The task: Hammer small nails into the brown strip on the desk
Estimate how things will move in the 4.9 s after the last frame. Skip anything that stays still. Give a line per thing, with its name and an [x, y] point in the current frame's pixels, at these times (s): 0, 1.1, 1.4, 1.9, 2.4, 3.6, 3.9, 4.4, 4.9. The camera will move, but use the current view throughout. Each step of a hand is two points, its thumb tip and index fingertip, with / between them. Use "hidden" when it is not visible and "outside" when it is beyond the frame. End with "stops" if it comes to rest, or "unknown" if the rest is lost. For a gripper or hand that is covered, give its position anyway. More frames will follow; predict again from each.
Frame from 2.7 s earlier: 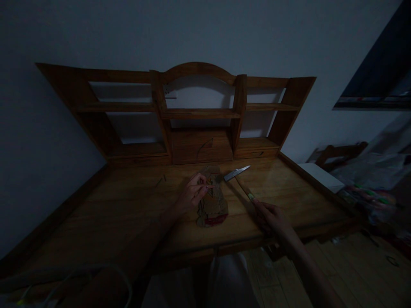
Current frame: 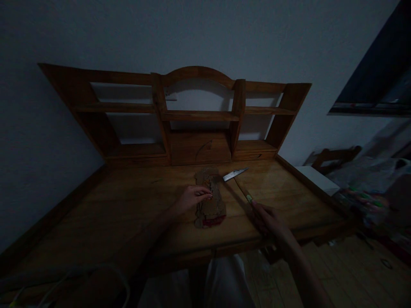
wooden-handled hammer: [245, 193] [247, 193] [254, 190] [248, 199] [248, 205] [247, 198] [258, 190] [259, 191] [251, 195]
left hand: [211, 196]/[212, 195] [212, 197]/[213, 198] [212, 198]/[214, 198] [212, 198]/[212, 200] [212, 199]/[213, 201] [212, 199]/[214, 199] [207, 188]/[209, 194] [207, 193]/[212, 197] [210, 194]/[208, 197]
right hand: [256, 203]/[257, 216] [256, 203]/[258, 216] [263, 206]/[269, 213] [258, 209]/[264, 215] [255, 211]/[263, 216] [255, 210]/[261, 211] [266, 202]/[269, 213] [266, 200]/[268, 212] [261, 209]/[265, 220]

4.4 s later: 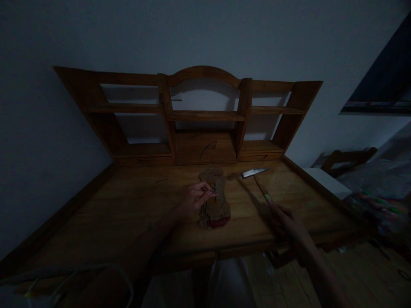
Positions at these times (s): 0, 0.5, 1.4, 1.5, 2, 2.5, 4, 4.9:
wooden-handled hammer: [265, 193] [257, 198] [249, 206] [249, 205] [247, 205] [248, 201] [261, 191] [253, 192]
left hand: [212, 194]/[217, 198] [215, 195]/[212, 198] [214, 199]/[210, 203] [215, 199]/[207, 204] [214, 199]/[208, 204] [216, 200]/[217, 199] [210, 191]/[217, 190] [206, 185]/[215, 183]
right hand: [272, 203]/[274, 215] [267, 212]/[272, 224] [258, 218]/[265, 220] [258, 218]/[264, 220] [255, 218]/[262, 220] [258, 216]/[264, 217] [268, 204]/[269, 216] [262, 202]/[265, 214]

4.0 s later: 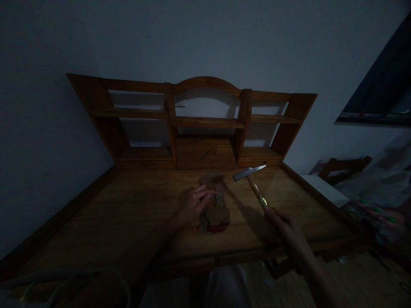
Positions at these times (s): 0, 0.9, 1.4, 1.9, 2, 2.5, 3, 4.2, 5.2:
wooden-handled hammer: [260, 197] [252, 197] [251, 198] [251, 198] [252, 198] [252, 199] [251, 200] [257, 205] [256, 205]
small nail: [162, 183] [162, 183] hidden hidden hidden [207, 200] [214, 203] stops
left hand: [211, 195]/[217, 195] [206, 190]/[215, 188] [164, 182]/[162, 181] [167, 184]/[166, 188] [166, 183]/[167, 186] [207, 201]/[206, 200] [214, 207]/[214, 206] stops

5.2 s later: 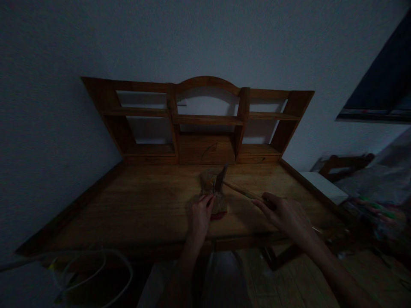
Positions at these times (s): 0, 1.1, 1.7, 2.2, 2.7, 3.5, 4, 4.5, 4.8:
wooden-handled hammer: [249, 195] [245, 196] [246, 199] [244, 201] [243, 204] [243, 200] stops
right hand: [257, 203]/[264, 207] [255, 206]/[262, 210] [254, 207]/[260, 211] [252, 208]/[257, 212] [251, 212]/[255, 214] [249, 209]/[254, 209] stops

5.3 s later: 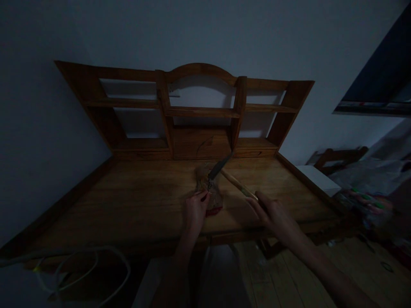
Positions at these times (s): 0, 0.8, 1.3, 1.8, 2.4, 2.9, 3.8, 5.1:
wooden-handled hammer: [243, 189] [252, 189] [248, 191] [242, 194] [238, 196] [240, 196] [238, 197] [249, 186]
left hand: [209, 194]/[210, 192] [208, 194]/[209, 192] [210, 194]/[210, 192] [209, 193]/[211, 192] [209, 194]/[210, 193] [209, 194]/[210, 192] [209, 194]/[210, 192] [199, 178]/[200, 179]
right hand: [250, 202]/[251, 203] [261, 203]/[266, 206] [257, 203]/[261, 207] [253, 203]/[258, 207] [247, 207]/[251, 207] [249, 206]/[253, 207] [247, 209]/[250, 207] [256, 193]/[259, 204]

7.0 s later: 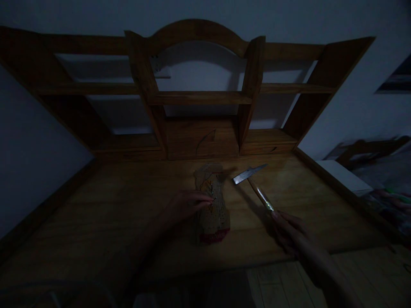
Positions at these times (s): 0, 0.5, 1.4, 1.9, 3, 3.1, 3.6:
wooden-handled hammer: [264, 200] [265, 201] [256, 208] [257, 211] [257, 208] [259, 206] [268, 206]
right hand: [275, 216]/[273, 228] [276, 213]/[275, 226] [269, 225]/[273, 224] [268, 228]/[271, 226] [266, 226]/[267, 222] [270, 224]/[270, 220] [276, 222]/[279, 224]

